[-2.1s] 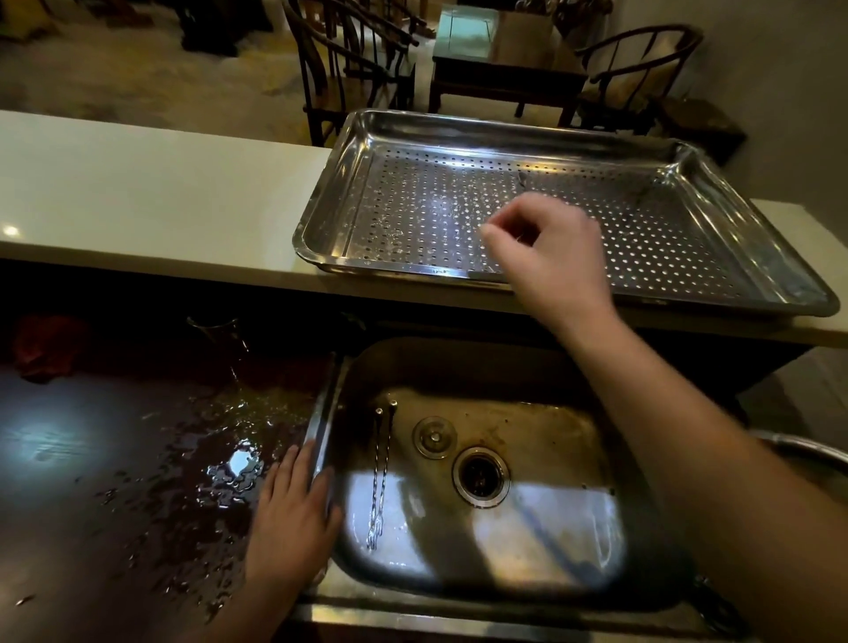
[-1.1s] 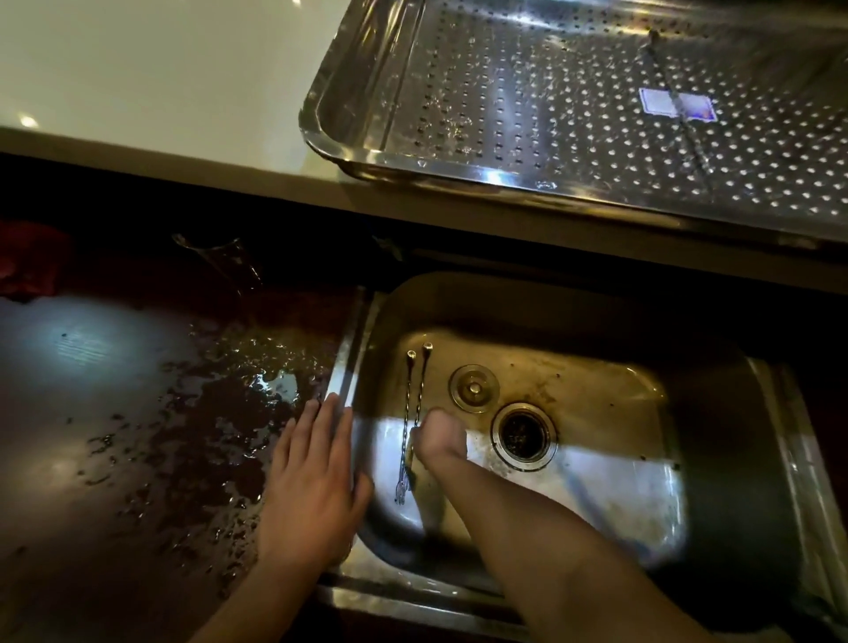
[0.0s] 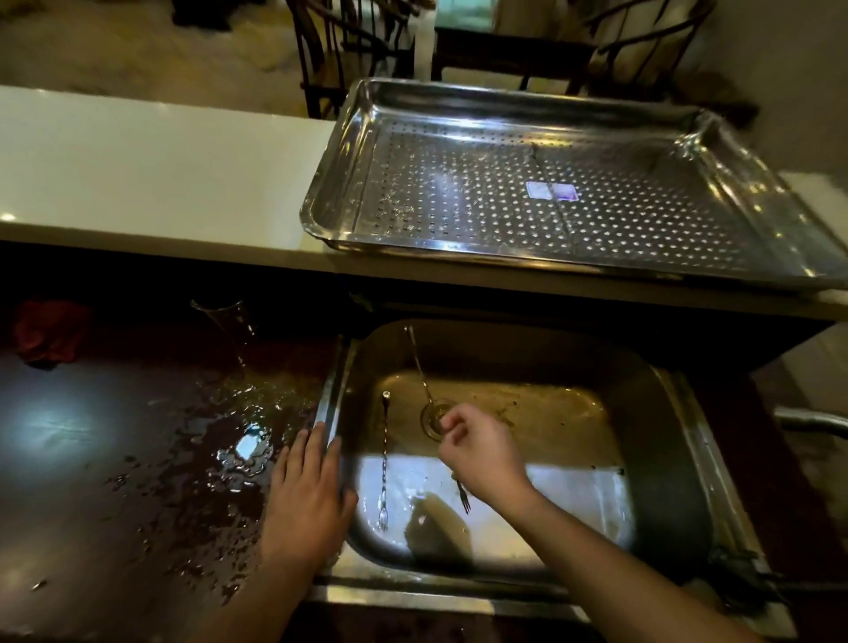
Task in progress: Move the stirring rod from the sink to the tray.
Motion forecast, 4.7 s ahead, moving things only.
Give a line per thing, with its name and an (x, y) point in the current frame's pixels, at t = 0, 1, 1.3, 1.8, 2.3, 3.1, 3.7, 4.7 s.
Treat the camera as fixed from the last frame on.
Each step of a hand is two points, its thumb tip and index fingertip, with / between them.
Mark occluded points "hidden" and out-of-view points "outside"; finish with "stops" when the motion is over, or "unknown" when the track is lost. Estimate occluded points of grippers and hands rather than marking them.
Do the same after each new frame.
twisted metal stirring rod with fork end: (436, 418) (527, 165) (523, 186) (510, 199) stops
twisted metal stirring rod with fork end: (384, 459) (384, 459) (384, 459) (384, 459) (384, 459) (384, 459) (386, 457) (424, 380)
left hand: (350, 485)/(332, 444) (342, 498)/(328, 462) (341, 494)/(329, 459) (343, 493)/(329, 461) (343, 489)/(331, 456) (341, 480)/(324, 434) (345, 482)/(326, 438) (347, 484)/(332, 442)
right hand: (450, 446)/(440, 433) (535, 185)/(535, 178) (531, 203)/(532, 192) (514, 213)/(522, 212) (480, 204)/(480, 206) (403, 444)/(402, 452) (387, 469)/(388, 473) (422, 413)/(428, 419)

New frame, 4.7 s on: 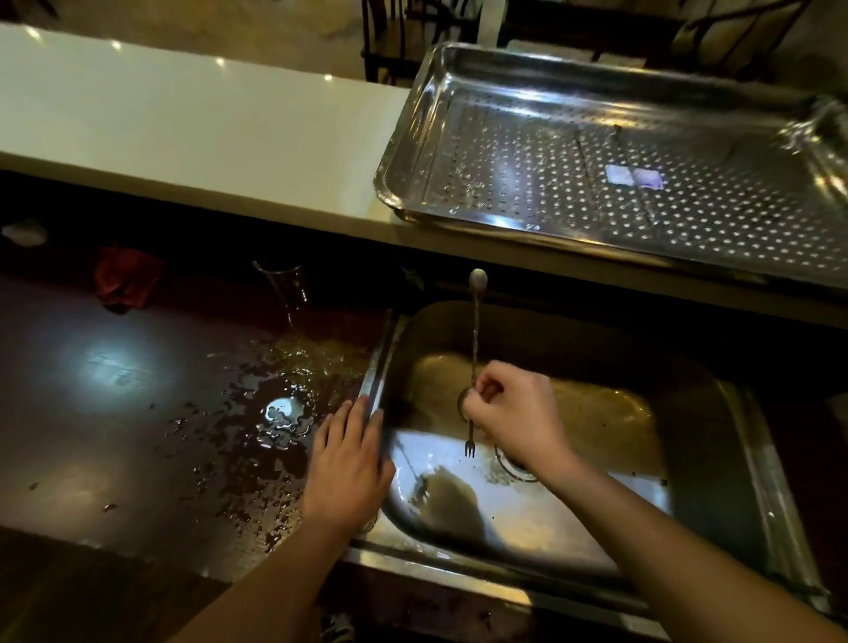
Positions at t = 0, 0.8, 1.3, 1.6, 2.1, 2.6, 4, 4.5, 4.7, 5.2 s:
twisted metal stirring rod with fork end: (474, 363) (718, 148) (686, 193) (685, 195) (698, 204) (720, 198) (718, 204) (687, 200) stops
left hand: (387, 456)/(375, 413) (387, 454)/(373, 420) (386, 458)/(372, 426) (387, 457)/(374, 425) (386, 460)/(372, 431) (416, 400)/(406, 355) (543, 218)/(515, 174) stops
right hand: (470, 397)/(476, 403) (715, 155)/(717, 164) (682, 197)/(692, 202) (679, 206)/(688, 212) (694, 197)/(702, 209) (707, 190)/(704, 196) (667, 198)/(696, 225) (677, 206)/(699, 217) (674, 199)/(693, 213) (686, 208)/(690, 212)

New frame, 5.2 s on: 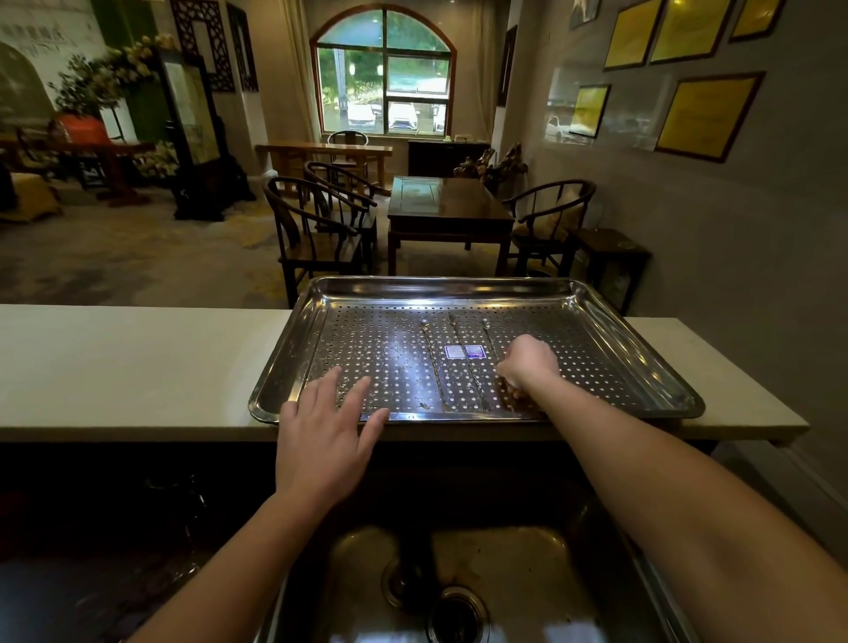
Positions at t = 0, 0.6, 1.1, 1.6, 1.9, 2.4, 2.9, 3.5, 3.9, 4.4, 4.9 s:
twisted metal stirring rod with fork end: (498, 363) (488, 337) (488, 337) (497, 363) stops
right hand: (503, 369)/(506, 372) (483, 369)/(481, 371) (478, 373)/(481, 380) (508, 372)/(506, 375) (508, 372)/(505, 373) (444, 372)/(444, 374) (446, 370)/(443, 377) (505, 359)/(513, 362) (499, 374)/(503, 375) (504, 374)/(507, 375) (504, 368)/(508, 374)

